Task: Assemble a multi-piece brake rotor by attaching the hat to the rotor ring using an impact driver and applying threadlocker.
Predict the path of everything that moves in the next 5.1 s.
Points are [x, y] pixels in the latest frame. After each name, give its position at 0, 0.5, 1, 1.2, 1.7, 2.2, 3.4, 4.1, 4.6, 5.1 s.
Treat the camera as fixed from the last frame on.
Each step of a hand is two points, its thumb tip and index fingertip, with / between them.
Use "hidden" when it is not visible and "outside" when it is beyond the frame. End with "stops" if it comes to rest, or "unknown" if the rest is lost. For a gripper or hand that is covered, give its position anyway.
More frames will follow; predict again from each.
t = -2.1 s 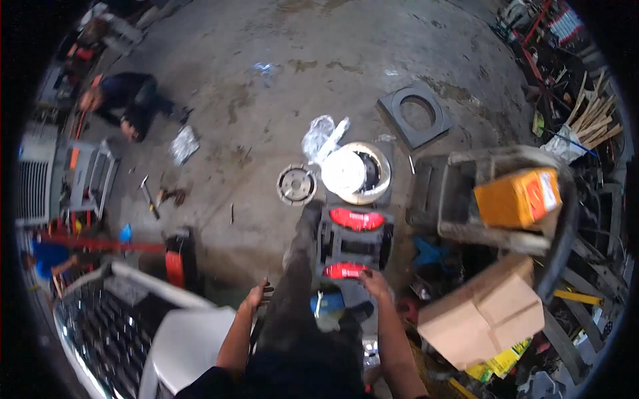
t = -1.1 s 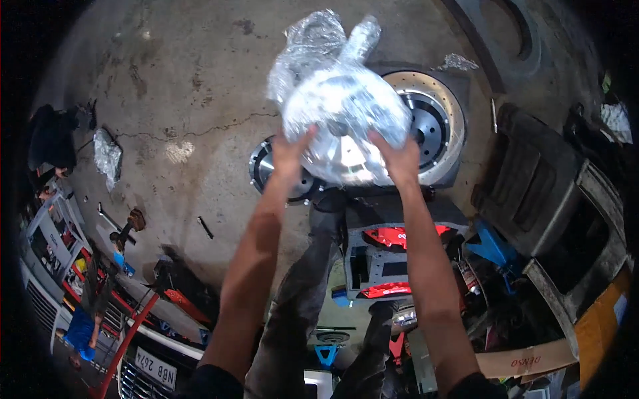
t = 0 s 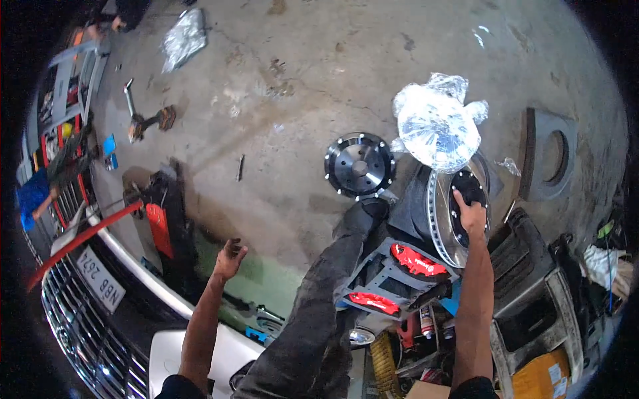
drilled brake rotor with black hat: [459, 207] [444, 258] [322, 187] [257, 175] [232, 159] [230, 139] [220, 143] [218, 143] [214, 150] [224, 151]
torque wrench with black and yellow handle: [131, 105] [131, 105] [131, 105] [131, 105] [131, 105] [131, 105] [131, 105] [125, 110] [101, 167] [138, 224]
chrome deep socket: hidden [116, 88] [116, 88] [116, 88] [116, 88] [116, 88] [116, 88] [91, 115] [72, 143] [101, 175]
left hand: [246, 246]/[239, 236] [288, 279]/[295, 274] [319, 254]/[324, 235] [249, 219]/[255, 213] [215, 174]/[223, 176] [213, 147]/[219, 149] [136, 138]/[136, 143] [131, 123]/[134, 128] [117, 178]/[125, 185] [157, 272]/[177, 282]
right hand: [456, 194]/[470, 204] [435, 248]/[454, 239] [247, 180]/[311, 173] [201, 167]/[250, 161] [201, 154]/[226, 156] [185, 152]/[206, 139] [199, 156]/[204, 136] [198, 165]/[213, 142] [196, 162]/[205, 132] [199, 163]/[213, 138]

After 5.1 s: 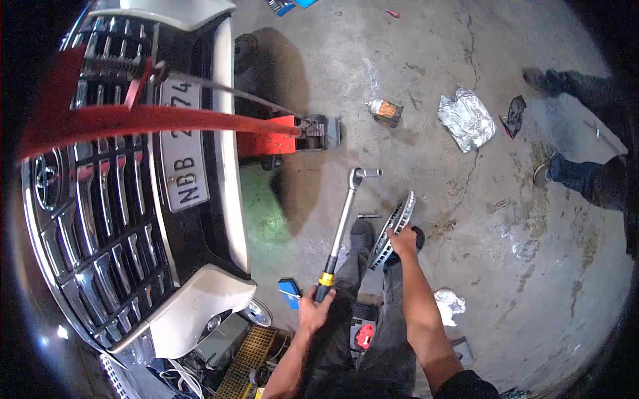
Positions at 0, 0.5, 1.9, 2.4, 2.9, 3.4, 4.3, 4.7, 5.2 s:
torque wrench with black and yellow handle: [339, 234] [332, 257] [314, 299] [320, 328] [320, 326] [318, 339] [288, 360] outside [397, 343]
chrome deep socket: [372, 173] [372, 212] hidden hidden hidden hidden outside outside hidden
left hand: [332, 290]/[321, 291] [316, 308]/[304, 309] [292, 337]/[283, 334] [293, 359]/[285, 349] [299, 362]/[296, 351] [324, 346]/[324, 331] [282, 394]/[294, 386] [327, 372]/[337, 380] [329, 279]/[326, 265]
right hand: [385, 230]/[403, 227] [395, 218]/[411, 211] [345, 267]/[357, 262] [351, 298]/[360, 296] [345, 294]/[358, 295] [324, 350]/[334, 341] outside/[302, 396] [317, 364]/[329, 369] [393, 337]/[390, 340]

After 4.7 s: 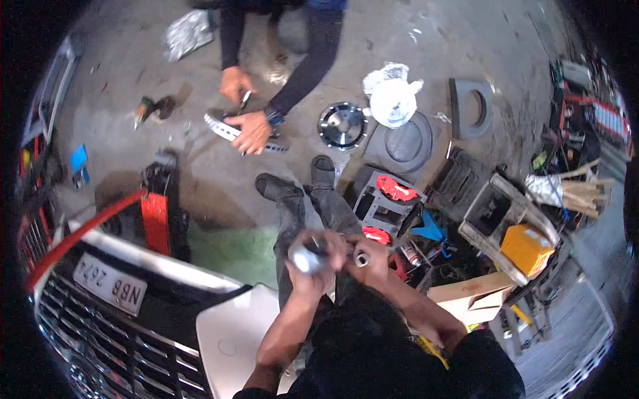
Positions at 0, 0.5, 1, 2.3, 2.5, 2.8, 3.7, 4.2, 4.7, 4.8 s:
torque wrench with black and yellow handle: [310, 256] [420, 158] [437, 149] hidden hidden hidden hidden hidden hidden hidden
chrome deep socket: [361, 259] hidden hidden [253, 179] [238, 169] [248, 177] [283, 180] [294, 183] [274, 162] [266, 160]
orange and black impact driver: [153, 109] [153, 109] [153, 109] [182, 174] [199, 199] [217, 221] [265, 216] [280, 219] [266, 204] [265, 206]
left hand: [283, 259]/[327, 252] [279, 206]/[270, 203] [208, 143]/[201, 149] [197, 169]/[189, 159] [217, 193]/[206, 185] [235, 220]/[210, 196] [278, 214]/[274, 200] [284, 212]/[280, 204] [280, 193]/[263, 186] [270, 198]/[264, 185]
right hand: [338, 265]/[353, 253] [413, 160]/[417, 165] [421, 144]/[422, 152] [251, 185]/[252, 177] [242, 175]/[236, 166] [251, 181]/[242, 172] [278, 178]/[280, 179] [283, 181]/[290, 183] [269, 146]/[273, 152] [272, 142]/[278, 138]

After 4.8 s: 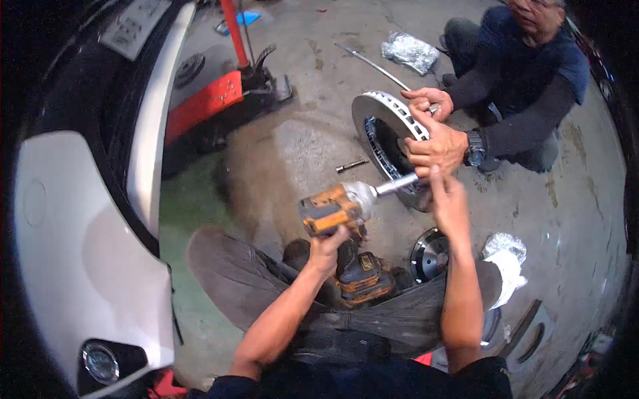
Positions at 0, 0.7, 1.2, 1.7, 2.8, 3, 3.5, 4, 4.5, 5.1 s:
chrome deep socket: [398, 184] [391, 141] [382, 138] [391, 134] [394, 134] [394, 133] [389, 134] [379, 138] [373, 194] [358, 153]
orange and black impact driver: [339, 219] [352, 170] [344, 168] [350, 161] [353, 157] [354, 158] [352, 162] [340, 174] [333, 202] [336, 187]
left hand: [345, 225]/[350, 209] [371, 159]/[376, 154] [361, 161]/[366, 155] [358, 163]/[367, 155] [364, 165]/[369, 156] [364, 163]/[370, 155] [358, 163]/[368, 155] [335, 168]/[353, 157] [347, 225]/[340, 199] [352, 197]/[338, 185]
right hand: [433, 172]/[430, 182] [432, 169]/[441, 166] [429, 173]/[437, 172] [426, 182]/[438, 185] [426, 185]/[436, 188] [428, 184]/[438, 187] [426, 184]/[437, 187] [423, 193]/[446, 195] [381, 183]/[371, 191] [373, 206]/[375, 208]

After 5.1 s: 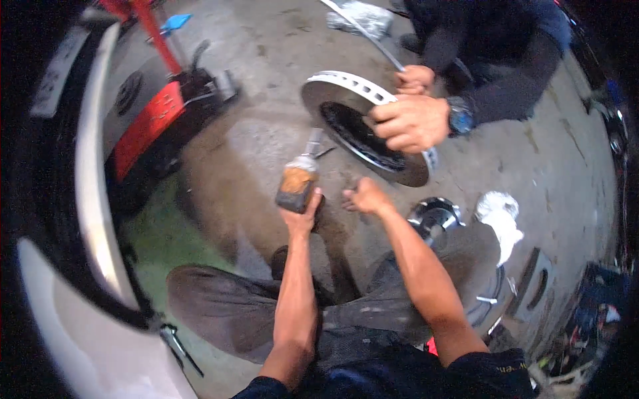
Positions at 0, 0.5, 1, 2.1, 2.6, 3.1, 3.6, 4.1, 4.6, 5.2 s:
chrome deep socket: [315, 141] [309, 164] [302, 163] [317, 151] [342, 121] [328, 116] [338, 117] [331, 119] [333, 118] [338, 111]
orange and black impact driver: [299, 185] [319, 217] [311, 217] [315, 193] [320, 163] [295, 162] [304, 165] [306, 170] [303, 167] [309, 156]
small silver nut: hidden [320, 175] [310, 184] hidden hidden hidden hidden hidden hidden hidden
left hand: [320, 190]/[301, 180] [313, 209]/[311, 204] [308, 183]/[307, 188] [255, 187]/[261, 163] [349, 174]/[327, 150] [317, 153]/[317, 144] [322, 158]/[327, 151] [324, 158]/[331, 154] [318, 156]/[327, 149] [339, 154]/[329, 136]
right hand: [346, 191]/[349, 193] [318, 177]/[316, 169] [310, 191]/[312, 181] [303, 198]/[322, 184] [332, 151]/[332, 150] [434, 147]/[452, 148] [396, 134]/[408, 128] [394, 129]/[409, 133] [394, 129]/[405, 127] [397, 138]/[401, 125]

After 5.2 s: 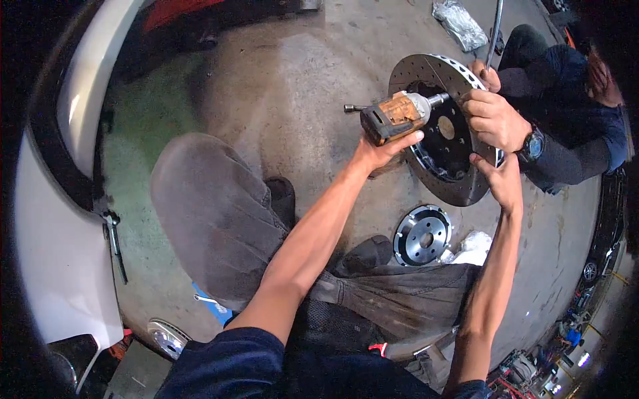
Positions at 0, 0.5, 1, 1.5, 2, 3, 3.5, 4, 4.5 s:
drilled brake rotor with black hat: [445, 129] [446, 129] [445, 128] [452, 120] [452, 120] [440, 122] [440, 125] [442, 127] [460, 140]
chrome deep socket: [438, 99] [440, 97] [424, 101] [418, 142] [429, 176] [412, 91] [415, 88] [411, 89] [435, 144]
orange and black impact driver: [394, 119] [395, 115] [370, 122] [342, 107] [377, 115] [370, 114] [371, 104] [366, 109] [360, 116]
left hand: [421, 135]/[416, 113] [420, 135]/[413, 108] [393, 134]/[388, 125] [345, 147]/[362, 106] [375, 165]/[395, 125] [394, 126]/[386, 111] [397, 119]/[390, 103] [387, 116]/[384, 113] [364, 138]/[375, 116]
right hand: [476, 157]/[481, 149] [476, 154]/[482, 154] [474, 152]/[486, 159] [494, 158]/[486, 188] [439, 173]/[426, 187] [470, 163]/[477, 152] [468, 163]/[476, 150] [471, 155]/[479, 148] [497, 173]/[478, 185]

